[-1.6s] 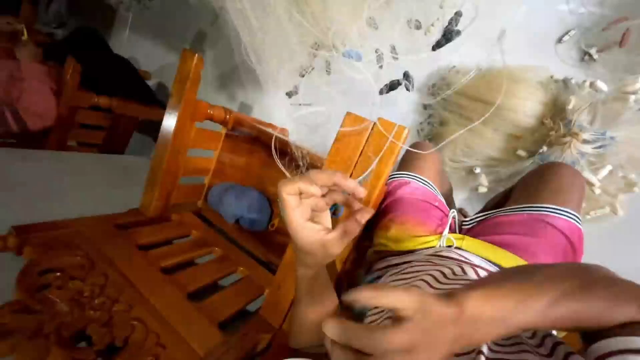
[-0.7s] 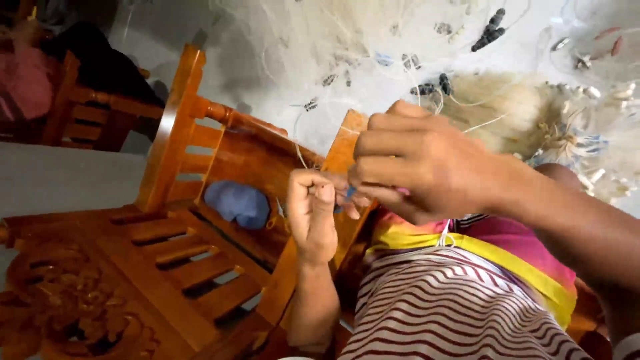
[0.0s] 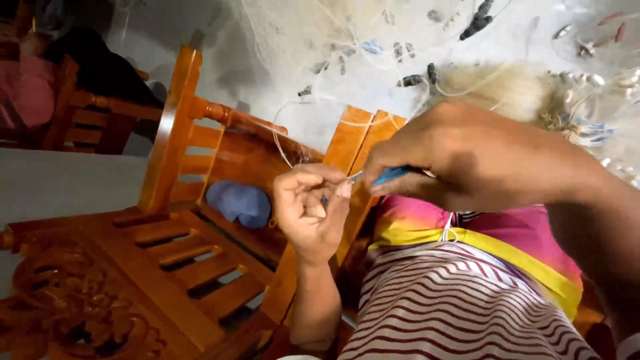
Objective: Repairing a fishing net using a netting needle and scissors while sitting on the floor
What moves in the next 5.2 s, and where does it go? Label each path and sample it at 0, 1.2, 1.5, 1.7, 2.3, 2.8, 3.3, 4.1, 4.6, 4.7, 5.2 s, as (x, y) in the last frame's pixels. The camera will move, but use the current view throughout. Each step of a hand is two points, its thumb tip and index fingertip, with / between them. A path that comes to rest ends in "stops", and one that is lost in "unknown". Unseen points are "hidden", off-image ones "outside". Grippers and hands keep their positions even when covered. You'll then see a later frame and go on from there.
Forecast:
blue netting needle: (392, 176) (334, 133) (325, 138) (332, 133) (345, 152) (353, 165) (346, 172) hidden hidden hidden (419, 158)
translucent fishing net with white cord: (303, 155) (275, 148) (276, 137) (280, 133) (305, 155) (308, 156) (302, 149) (295, 150) (312, 154) (314, 157) (316, 151)
left hand: (346, 189)/(313, 179) (338, 189)/(311, 176) (340, 190)/(316, 180) (342, 191)/(315, 185) (314, 177)/(319, 179) (326, 177)/(329, 179) (328, 173)/(333, 176) (321, 175)/(331, 169) (344, 177)/(326, 180) (340, 177)/(327, 182) (362, 190)/(337, 170)
right hand: (387, 198)/(389, 193) (299, 164)/(290, 177) (287, 169)/(274, 177) (293, 169)/(278, 171) (388, 105)/(360, 106) (361, 154)/(369, 155) (357, 175)/(340, 167) (395, 202)/(395, 167) (378, 265)/(354, 245) (386, 257)/(363, 258) (382, 178)/(383, 169)

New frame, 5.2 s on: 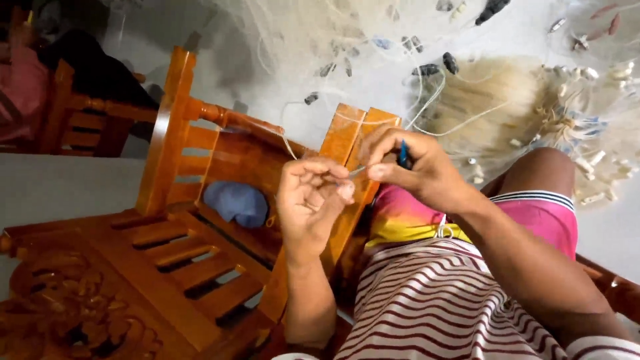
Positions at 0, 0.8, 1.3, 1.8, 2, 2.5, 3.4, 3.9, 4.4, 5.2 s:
blue netting needle: (403, 154) (418, 150) (420, 149) (467, 120) (436, 139) (367, 180) (357, 181) (351, 176) (350, 182) (352, 198)
blue-handled thread snips: (337, 196) (337, 196) (337, 196) (337, 196) (337, 196) (353, 190) (373, 183) (374, 174) (395, 162) (349, 183)
translucent fishing net with white cord: (302, 150) (313, 140) (326, 140) (328, 139) (332, 138) (318, 139) (295, 136) (293, 138) (298, 147) (301, 155)
left hand: (349, 187)/(323, 168) (350, 179)/(331, 156) (358, 184)/(339, 151) (360, 188)/(335, 159) (370, 205)/(339, 158) (359, 182)/(328, 159) (339, 178)/(304, 160) (337, 175)/(306, 162) (342, 184)/(311, 174) (348, 205)/(316, 187)
right hand: (368, 175)/(369, 166) (391, 159)/(389, 156) (394, 158)/(392, 155) (451, 136)/(438, 111) (470, 166)/(457, 133) (371, 201)/(390, 192) (373, 183)/(379, 183) (390, 171)/(384, 159) (395, 171)/(376, 152) (361, 186)/(349, 181)

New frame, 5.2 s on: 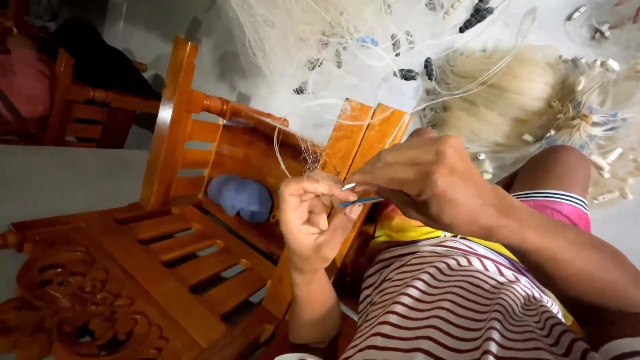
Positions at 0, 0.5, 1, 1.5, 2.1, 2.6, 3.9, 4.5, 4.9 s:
blue netting needle: (360, 201) (358, 197) (362, 196) (373, 201) (372, 206) (374, 205) (349, 203) (414, 168) (356, 186)
blue-handled thread snips: (356, 185) (353, 181) (357, 179) (395, 179) (386, 191) (377, 190) (348, 186) stops
translucent fishing net with white cord: (307, 156) (308, 152) (312, 151) (314, 150) (313, 147) (310, 146) (289, 150) (299, 146) (301, 147)
left hand: (356, 208)/(323, 189) (354, 205)/(320, 183) (357, 202)/(323, 182) (358, 209)/(325, 183) (354, 210)/(322, 183) (353, 205)/(321, 179) (327, 200)/(292, 177) (344, 198)/(302, 171) (346, 203)/(309, 172)
right hand: (369, 190)/(357, 184) (371, 185)/(352, 175) (376, 183)/(354, 177) (385, 199)/(382, 196) (379, 213)/(364, 201) (380, 204)/(361, 191) (410, 160)/(419, 154) (410, 180)/(401, 166) (364, 190)/(366, 181)

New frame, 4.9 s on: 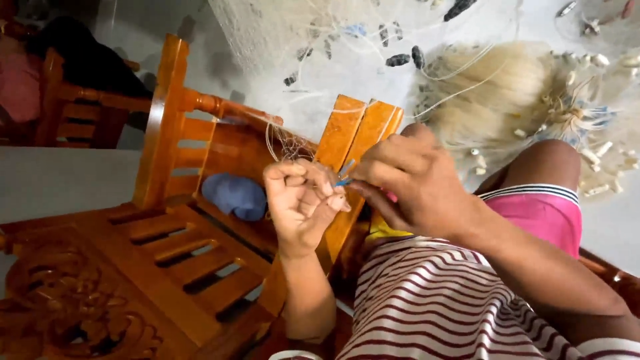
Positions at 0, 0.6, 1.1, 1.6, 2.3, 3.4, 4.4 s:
blue netting needle: (346, 182) (335, 195) (337, 187) (339, 178) (338, 183) (291, 164) (338, 236)
translucent fishing net with white cord: (291, 144) (298, 147) (294, 146) (298, 151) (299, 148) (270, 138) (281, 137)
left hand: (338, 199)/(299, 169) (343, 201)/(314, 171) (306, 188)/(302, 176) (319, 178)/(310, 173) (313, 180)/(307, 173) (324, 189)/(281, 162) (328, 175)/(292, 154)
right hand: (354, 186)/(356, 177) (334, 206)/(322, 182) (370, 281)/(356, 273) (351, 172)/(367, 171) (357, 178)/(355, 176) (313, 175)/(324, 167) (354, 234)/(326, 212)

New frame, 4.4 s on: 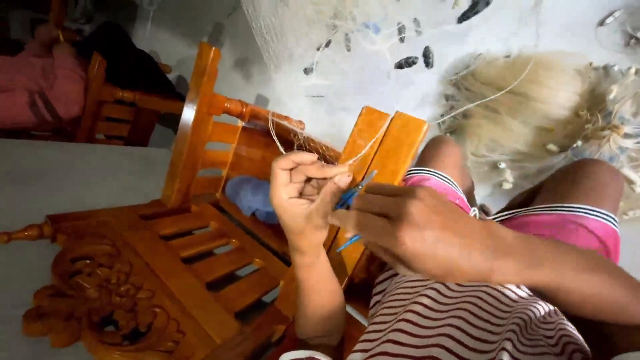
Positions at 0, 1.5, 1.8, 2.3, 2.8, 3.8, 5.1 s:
blue netting needle: (351, 241) (373, 196) (347, 176) (354, 164) (397, 289) (368, 115) (344, 173)
translucent fishing net with white cord: (300, 142) (312, 154) (307, 155) (301, 154) (309, 156) (302, 159) (309, 168)
left hand: (344, 180)/(310, 159) (343, 199)/(318, 172) (346, 198)/(320, 169) (343, 201)/(322, 175) (346, 205)/(312, 179) (345, 200)/(309, 178) (352, 212)/(333, 184)
right hand: (367, 240)/(341, 217) (383, 205)/(380, 199) (364, 172)/(355, 163) (341, 200)/(335, 198) (390, 264)/(380, 244) (373, 137)/(364, 117) (365, 154)/(352, 164)

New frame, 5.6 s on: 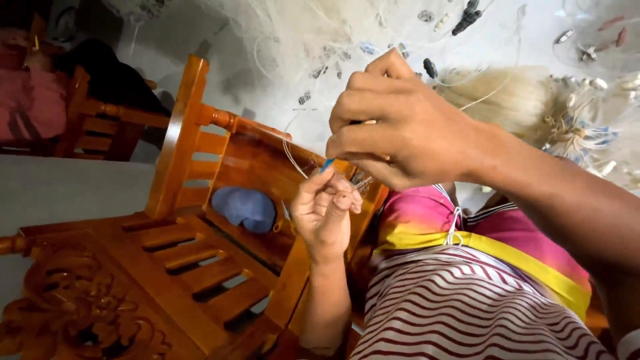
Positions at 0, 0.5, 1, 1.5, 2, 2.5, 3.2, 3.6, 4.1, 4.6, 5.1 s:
blue netting needle: (329, 163) (321, 180) (331, 176) (315, 174) (319, 181) (324, 172) (324, 185) (338, 318) (353, 248) (368, 174) hidden
translucent fishing net with white cord: (305, 161) (295, 159) (301, 152) (291, 164) (282, 162) (290, 160) (286, 148) (294, 148) (301, 155) (308, 157) (318, 155)
left hand: (346, 200)/(330, 176) (343, 197)/(326, 163) (316, 174)/(324, 170) (290, 195)/(298, 185) (290, 193)/(301, 185) (307, 188)/(308, 180) (315, 176)/(315, 156) (309, 174)/(324, 166) (345, 180)/(344, 173) (345, 185)/(344, 178) (353, 181)/(352, 175)
right hand: (346, 149)/(342, 158) (336, 171)/(314, 176) (346, 162)/(350, 165) (333, 151)/(347, 164) (336, 173)/(334, 171) (353, 151)/(343, 158) (323, 196)/(320, 203) (333, 333)/(322, 340) (373, 314)/(348, 313) (384, 164)/(380, 161) (381, 329)/(366, 321)

